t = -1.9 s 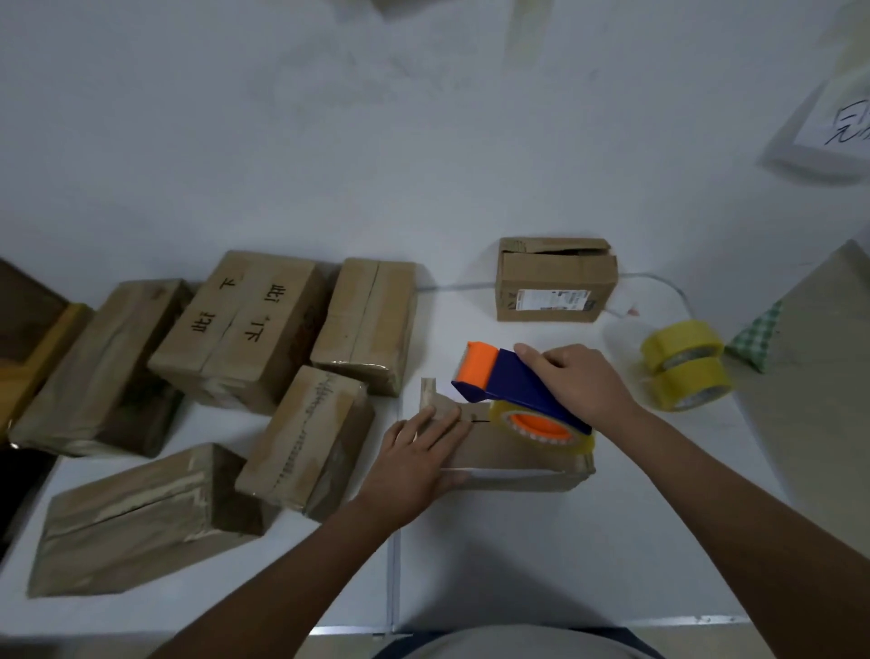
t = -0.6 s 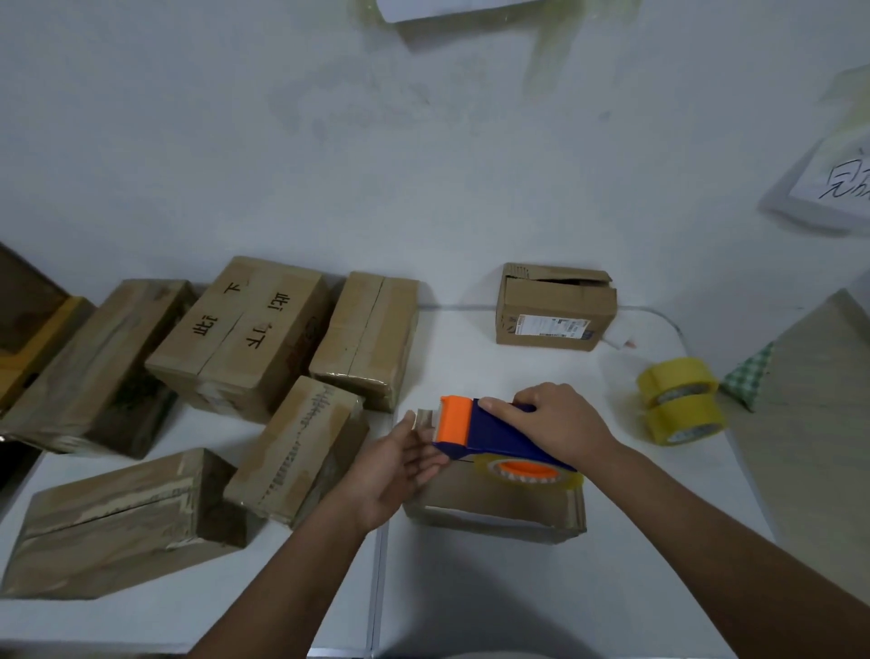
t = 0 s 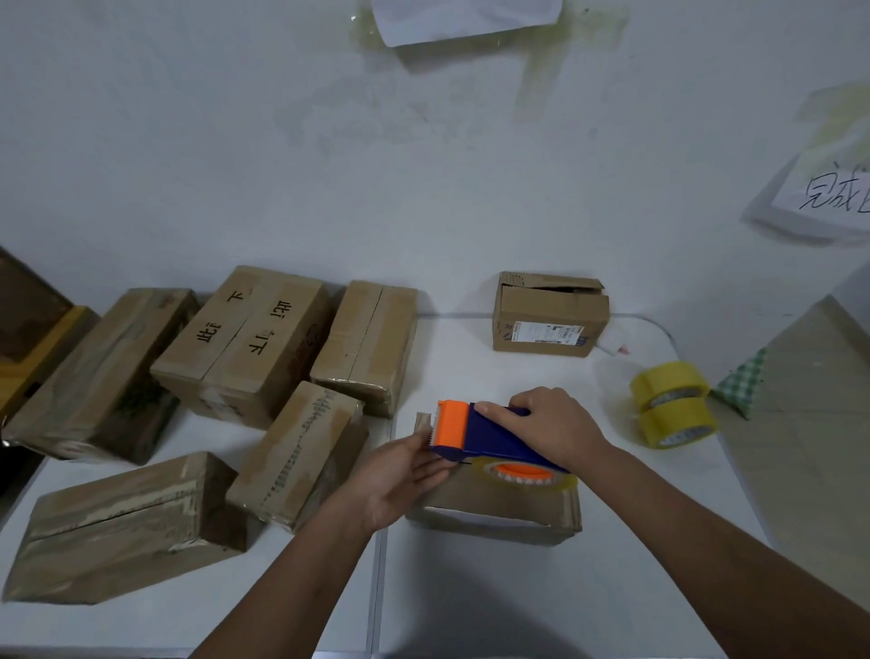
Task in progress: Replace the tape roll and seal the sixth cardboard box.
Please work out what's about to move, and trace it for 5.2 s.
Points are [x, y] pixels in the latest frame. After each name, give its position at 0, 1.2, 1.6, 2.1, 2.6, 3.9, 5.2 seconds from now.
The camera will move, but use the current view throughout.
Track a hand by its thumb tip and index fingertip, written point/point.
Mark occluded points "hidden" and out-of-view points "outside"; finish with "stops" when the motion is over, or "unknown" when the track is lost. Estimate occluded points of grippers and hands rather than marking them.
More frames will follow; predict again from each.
blue and orange tape dispenser: [489, 436] [526, 418] [544, 402] [527, 415] [506, 415] [505, 447] [561, 432]
yellowish tape roll: [523, 473] [514, 463] [514, 446] [510, 459] [488, 456] [477, 412] [538, 398]
left hand: [438, 430]/[450, 435] [466, 423]/[486, 423] [472, 420]/[493, 453] [464, 416]/[480, 420] [473, 404]/[478, 403] [458, 376]/[474, 374] [524, 387]/[526, 382]
right hand: [480, 399]/[506, 429] [547, 390]/[524, 426] [567, 375]/[525, 390] [551, 381]/[532, 427] [520, 405]/[500, 414] [529, 459]/[516, 440] [587, 462]/[576, 429]

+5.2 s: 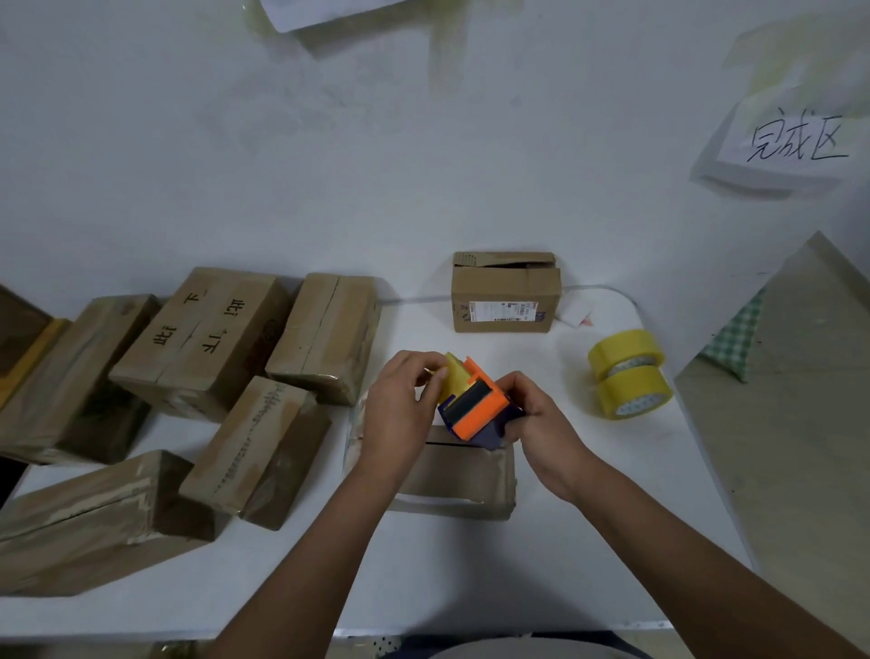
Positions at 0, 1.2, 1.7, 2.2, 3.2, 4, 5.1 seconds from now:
blue and orange tape dispenser: [480, 410] [435, 428] [441, 420] [455, 421] [489, 387] [613, 389] [644, 358]
yellowish tape roll: [455, 378] [412, 400] [417, 392] [421, 401] [453, 377] [565, 406] [523, 366]
left hand: [440, 368]/[443, 364] [399, 389]/[405, 388] [400, 387]/[409, 375] [393, 390]/[398, 386] [423, 374]/[431, 346] [605, 440]/[565, 344] [520, 403]/[537, 336]
right hand: [507, 438]/[493, 406] [459, 447]/[451, 421] [467, 444]/[457, 417] [480, 449]/[462, 416] [503, 427]/[484, 384] [592, 368]/[598, 362] [634, 344]/[637, 340]

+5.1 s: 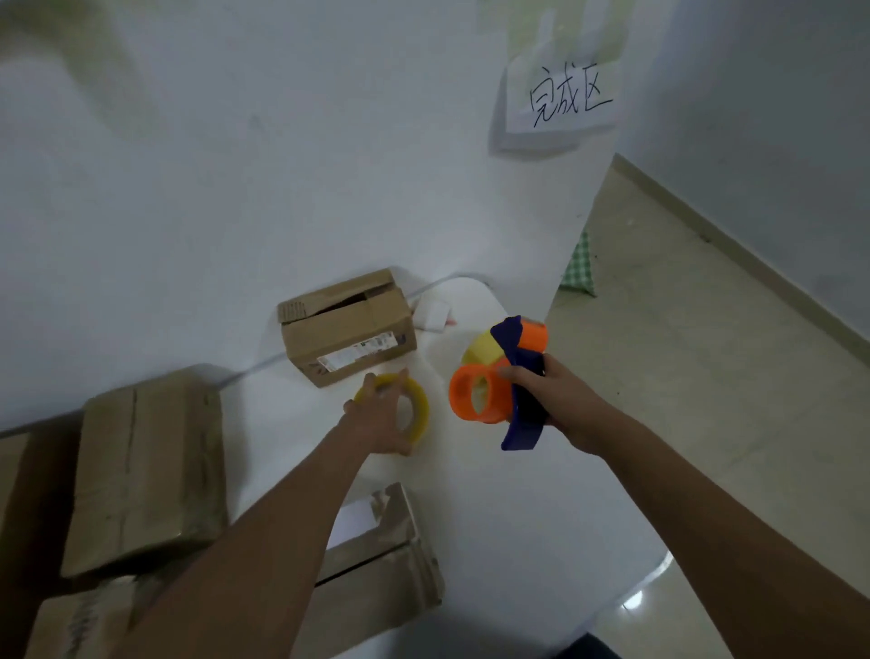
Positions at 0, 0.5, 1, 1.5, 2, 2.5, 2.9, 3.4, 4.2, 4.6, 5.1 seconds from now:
blue and orange tape dispenser: [510, 380] [594, 318] [595, 349] [591, 361] [556, 410] [523, 426] [516, 413] [517, 435] [522, 426] [483, 462] [477, 434]
yellowish tape roll: [516, 386] [516, 386] [513, 388] [506, 410] [506, 440] [469, 431] [469, 425] [474, 451] [487, 461] [459, 484] [463, 391]
left hand: [412, 454]/[404, 369] [479, 397]/[485, 407] [506, 394]/[506, 389] [501, 418]/[463, 409] [517, 439]/[470, 389] [480, 423]/[456, 378] [474, 416]/[462, 370] [462, 422]/[469, 396] [436, 453]/[426, 420] [420, 418]/[419, 373] [437, 427]/[422, 369]
right hand: [496, 371]/[497, 360] [578, 308]/[603, 308] [574, 350]/[602, 338] [571, 372]/[599, 345] [535, 431]/[555, 390] [498, 452]/[516, 398] [491, 438]/[496, 399] [523, 405]/[494, 406] [535, 409]/[486, 400] [479, 481]/[463, 444] [465, 482]/[477, 426]

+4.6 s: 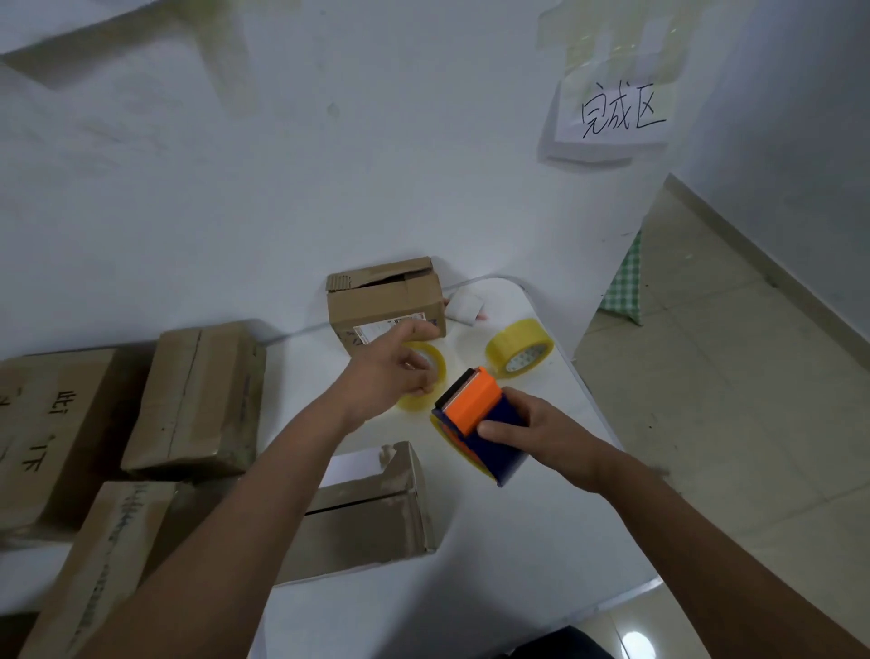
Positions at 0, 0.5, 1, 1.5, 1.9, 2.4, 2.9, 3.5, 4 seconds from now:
blue and orange tape dispenser: [483, 421] [481, 398] [484, 389] [474, 401] [460, 424] [390, 452] [307, 505] [314, 512] [312, 502]
yellowish tape roll: [459, 443] [476, 362] [476, 354] [461, 369] [443, 406] [419, 456] [393, 510] [395, 517] [392, 510]
left hand: [433, 375]/[439, 337] [444, 377]/[439, 325] [451, 374]/[455, 352] [441, 395]/[436, 373] [397, 381]/[379, 370] [260, 437]/[247, 418] [178, 527]/[160, 523] [198, 528]/[174, 531] [186, 522]/[166, 531]
right hand: [474, 432]/[469, 407] [463, 434]/[483, 393] [462, 427]/[484, 384] [458, 437]/[481, 397] [443, 441]/[461, 418] [359, 437]/[400, 439] [267, 485]/[328, 481] [273, 495]/[330, 480] [271, 486]/[325, 472]

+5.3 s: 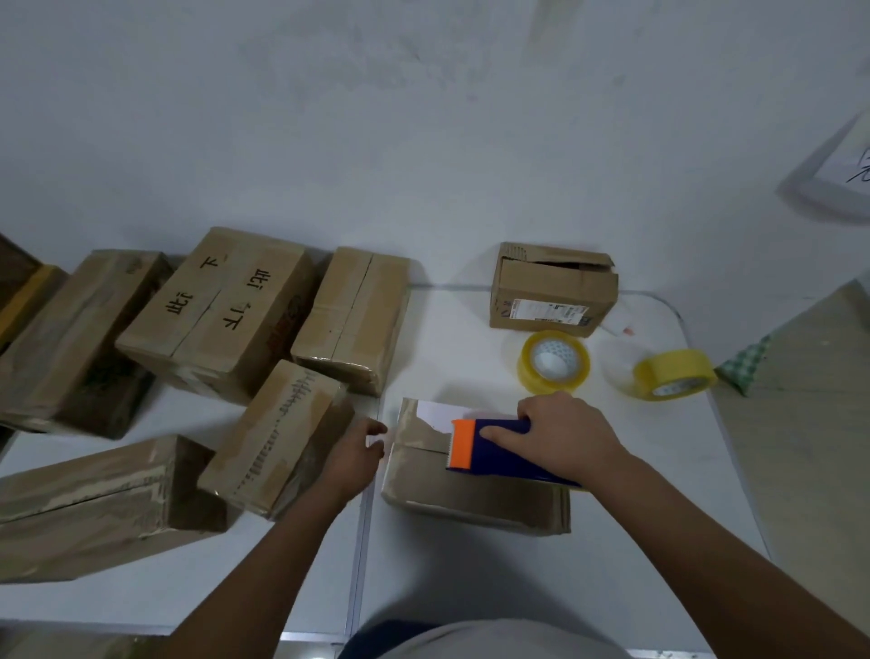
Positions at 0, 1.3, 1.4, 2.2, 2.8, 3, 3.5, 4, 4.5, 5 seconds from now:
blue and orange tape dispenser: [500, 450] [559, 467] [545, 470] [605, 492] [622, 497] [665, 503] [653, 505] [605, 496] [620, 499] [628, 445]
yellowish tape roll: hidden [611, 506] [598, 509] [640, 526] [683, 537] [697, 540] hidden hidden hidden [671, 446]
cardboard box with white paper strip: [473, 478] [454, 465] [445, 462] [450, 457] [450, 458] [452, 458] [451, 451] [448, 448] [450, 447] [474, 410]
left hand: [383, 439]/[387, 429] [432, 498]/[427, 399] [421, 493]/[419, 393] [475, 492]/[465, 414] [520, 458]/[499, 404] [521, 459]/[499, 403] [557, 458]/[531, 412] [539, 456]/[522, 412] [539, 479]/[531, 424] [475, 496]/[494, 416]
right hand: [482, 422]/[521, 430] [530, 438]/[572, 454] [514, 440]/[559, 453] [581, 464]/[601, 477] [595, 470]/[605, 475] [635, 474]/[648, 485] [630, 476]/[642, 481] [589, 477]/[613, 479] [610, 478]/[644, 486] [618, 483]/[634, 469]

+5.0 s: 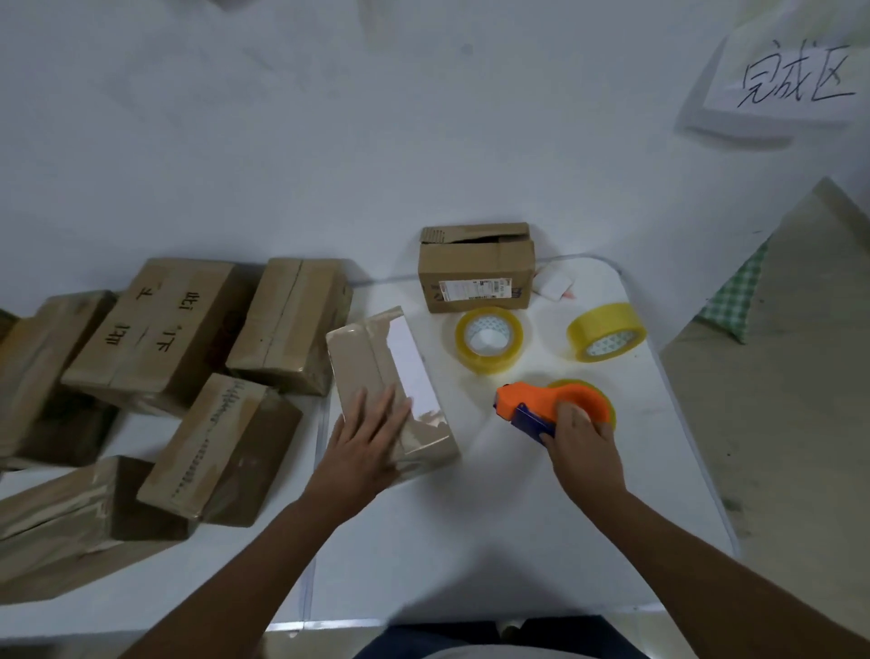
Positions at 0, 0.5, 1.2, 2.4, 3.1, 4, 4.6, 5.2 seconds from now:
blue and orange tape dispenser: [544, 409] [530, 441] [505, 433] [480, 391] [423, 416] [452, 446] [474, 441] [478, 433]
yellowish tape roll: [585, 404] [556, 432] [540, 432] [496, 357] hidden [495, 480] [509, 468] [515, 458]
cardboard box with white paper strip: [391, 395] [388, 396] [367, 393] [385, 385] stops
left hand: [401, 478]/[405, 399] [385, 478]/[389, 399] [372, 474]/[383, 400] [416, 372]/[434, 352] [380, 377]/[393, 381] [288, 418]/[298, 423] [311, 435]/[314, 439] [308, 435]/[315, 441]
right hand: [548, 448]/[560, 431] [427, 485]/[407, 493] [503, 450]/[505, 432] [486, 420]/[504, 392] [444, 423]/[452, 388] [438, 413]/[486, 429] [450, 411]/[502, 421] [458, 406]/[506, 415]

